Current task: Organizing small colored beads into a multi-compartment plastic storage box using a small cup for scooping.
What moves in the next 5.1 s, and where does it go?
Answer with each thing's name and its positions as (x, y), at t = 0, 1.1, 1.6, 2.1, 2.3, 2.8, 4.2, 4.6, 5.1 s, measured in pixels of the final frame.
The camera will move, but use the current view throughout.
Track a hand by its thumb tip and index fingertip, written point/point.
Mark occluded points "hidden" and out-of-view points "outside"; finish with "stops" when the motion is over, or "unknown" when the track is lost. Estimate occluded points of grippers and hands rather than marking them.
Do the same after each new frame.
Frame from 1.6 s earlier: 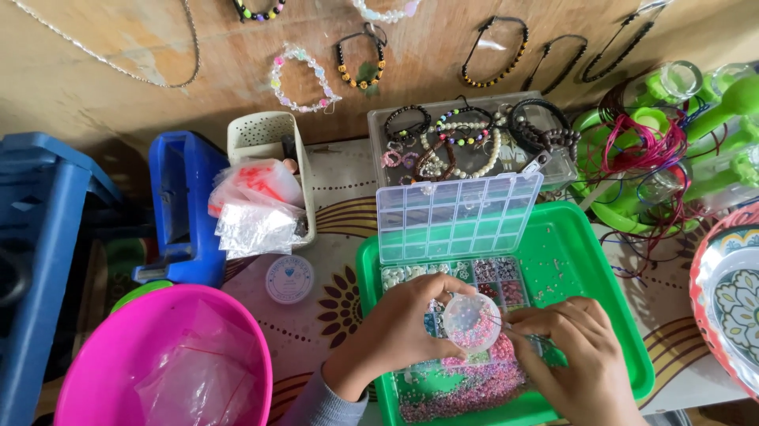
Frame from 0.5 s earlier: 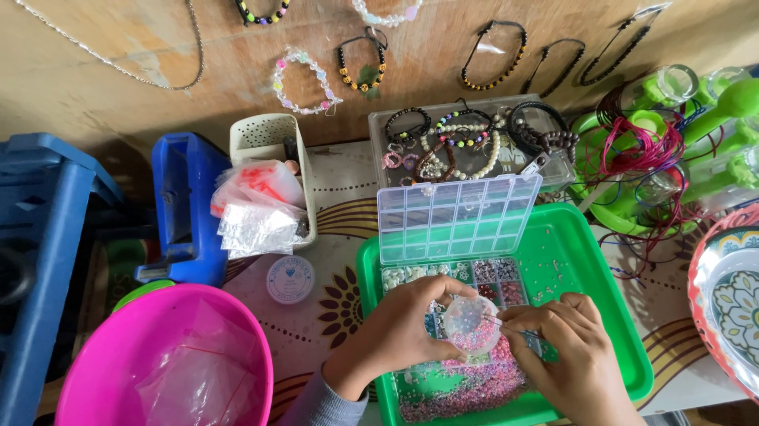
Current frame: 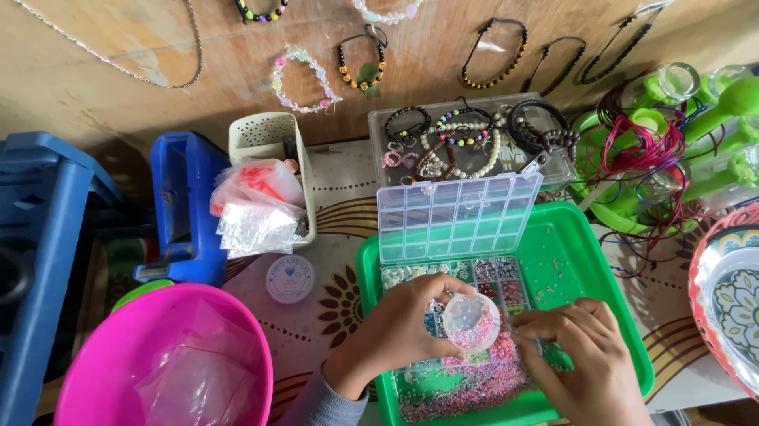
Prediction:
small metal tweezers: (510, 328) (504, 331) (497, 322) (498, 321) (500, 324) (501, 326) (489, 356) (484, 356) (524, 347)
right hand: (518, 338)/(523, 337) (511, 346)/(516, 341) (510, 338)/(513, 333) (510, 336)/(513, 332) (512, 338)/(512, 334) (513, 340)/(514, 336) (495, 368)/(497, 364) (491, 364)/(494, 361) (536, 360)/(544, 353)

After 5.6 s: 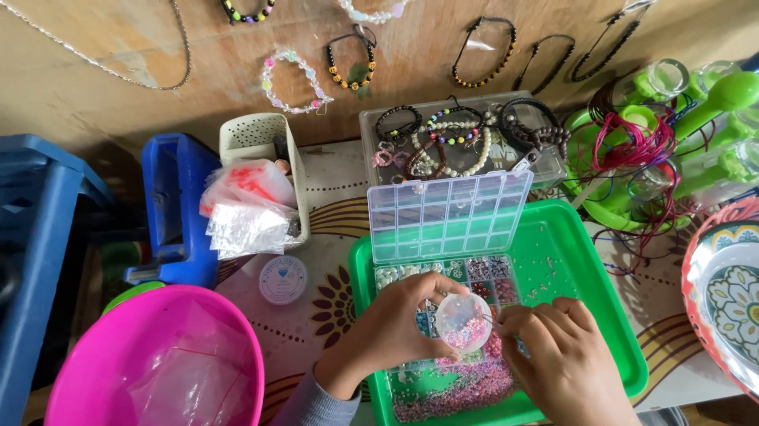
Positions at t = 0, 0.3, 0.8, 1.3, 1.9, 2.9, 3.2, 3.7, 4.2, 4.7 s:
small metal tweezers: (492, 322) (502, 332) (492, 323) (491, 322) (489, 329) (489, 328) (491, 325) (507, 329) (489, 305) (503, 334)
right hand: (499, 334)/(510, 333) (508, 344)/(522, 342) (502, 340)/(514, 338) (501, 338)/(512, 337) (499, 347)/(514, 349) (496, 346)/(512, 344) (500, 338)/(517, 347) (507, 339)/(523, 341) (503, 321)/(500, 309) (511, 348)/(509, 341)

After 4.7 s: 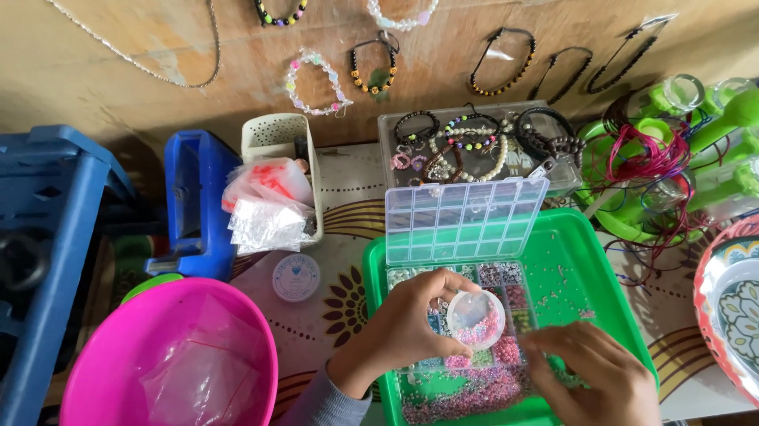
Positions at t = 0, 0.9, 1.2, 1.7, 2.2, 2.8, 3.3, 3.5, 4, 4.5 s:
small metal tweezers: (517, 338) (493, 337) (509, 352) (488, 334) (488, 332) (505, 348) (489, 347) (489, 346) (483, 347) (483, 345)
right hand: (525, 352)/(523, 346) (509, 352)/(502, 337) (522, 364)/(506, 344) (502, 348)/(497, 334) (503, 346)/(502, 332) (514, 358)/(509, 343) (498, 356)/(498, 341) (497, 357)/(498, 345) stops

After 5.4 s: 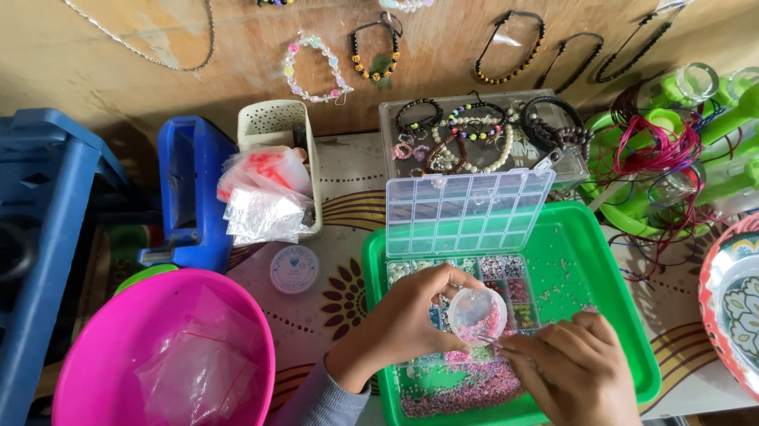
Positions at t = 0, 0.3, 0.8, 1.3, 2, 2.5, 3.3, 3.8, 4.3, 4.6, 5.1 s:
small metal tweezers: (491, 341) (511, 352) (479, 339) (516, 357) (483, 343) (488, 344) (494, 342) (521, 353) (509, 321) (491, 343) (486, 347)
right hand: (508, 354)/(507, 341) (513, 355)/(509, 344) (479, 345)/(483, 333) (519, 361)/(519, 350) (500, 351)/(498, 342) (504, 357)/(501, 344) (505, 354)/(506, 342) (528, 361)/(527, 347) (518, 330)/(520, 319) (501, 355)/(505, 340) (500, 360)/(501, 350)

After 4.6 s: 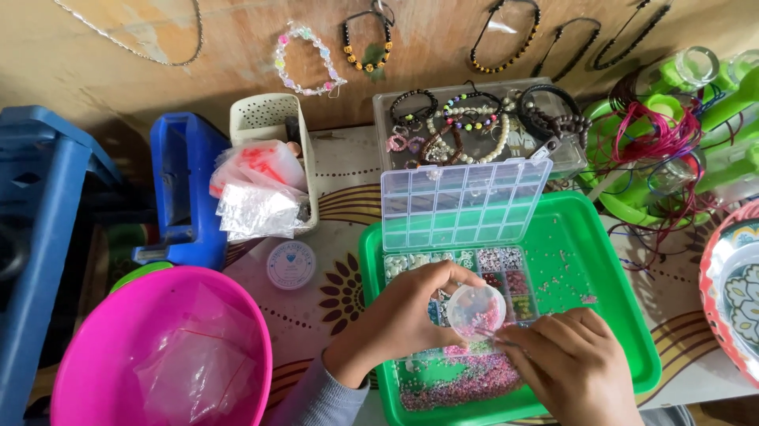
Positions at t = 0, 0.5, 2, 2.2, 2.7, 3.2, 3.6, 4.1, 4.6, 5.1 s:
small clear plastic cup of beads: (476, 311) (477, 313) (478, 319) (479, 320) (479, 316) (431, 270) (426, 277) (414, 284) (414, 301) (403, 312)
small metal tweezers: (489, 336) (483, 341) (478, 347) (478, 347) (522, 333) (521, 328) (534, 315) (534, 298) stops
left hand: (470, 343)/(481, 288) (465, 346)/(481, 291) (468, 356)/(484, 296) (470, 354)/(485, 296) (473, 352)/(484, 291) (428, 315)/(420, 246) (418, 317)/(432, 242) (388, 314)/(424, 239) (402, 340)/(416, 269) (405, 363)/(439, 283)
right hand: (499, 348)/(502, 333) (497, 353)/(498, 343) (494, 355)/(491, 344) (492, 352)/(493, 344) (536, 347)/(538, 331) (532, 331)/(529, 325) (563, 320)/(538, 320) (563, 295)/(536, 290) (556, 295)/(538, 287) (552, 297)/(533, 285)

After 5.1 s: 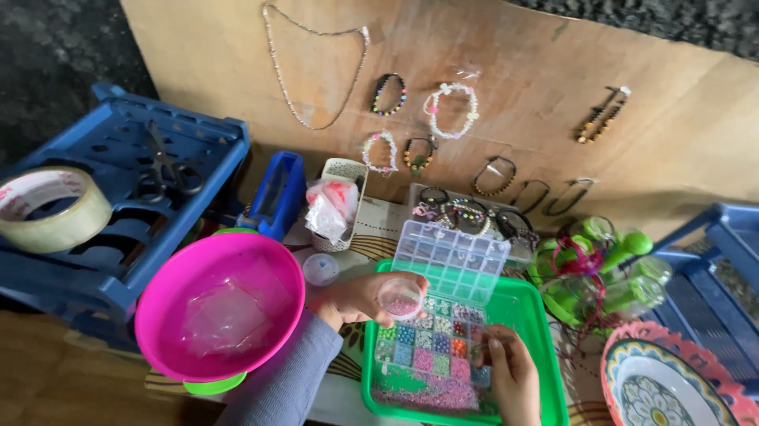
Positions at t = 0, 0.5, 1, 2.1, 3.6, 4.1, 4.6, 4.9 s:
small clear plastic cup of beads: (400, 298) (421, 308) (422, 310) (423, 313) (422, 313) (423, 311) (422, 310) (414, 298)
small metal tweezers: (480, 341) (477, 331) (426, 324) (430, 323) (458, 341) (426, 325) (427, 323) (427, 330)
left hand: (393, 328)/(426, 290) (423, 339)/(433, 296) (425, 339)/(434, 296) (421, 337)/(433, 300) (419, 338)/(433, 302) (421, 338)/(435, 300) (421, 335)/(433, 297) (415, 321)/(425, 285)
right hand: (497, 342)/(485, 333) (492, 334)/(496, 330) (440, 335)/(440, 329) (442, 328)/(442, 330) (469, 343)/(465, 345) (435, 328)/(435, 332) stops

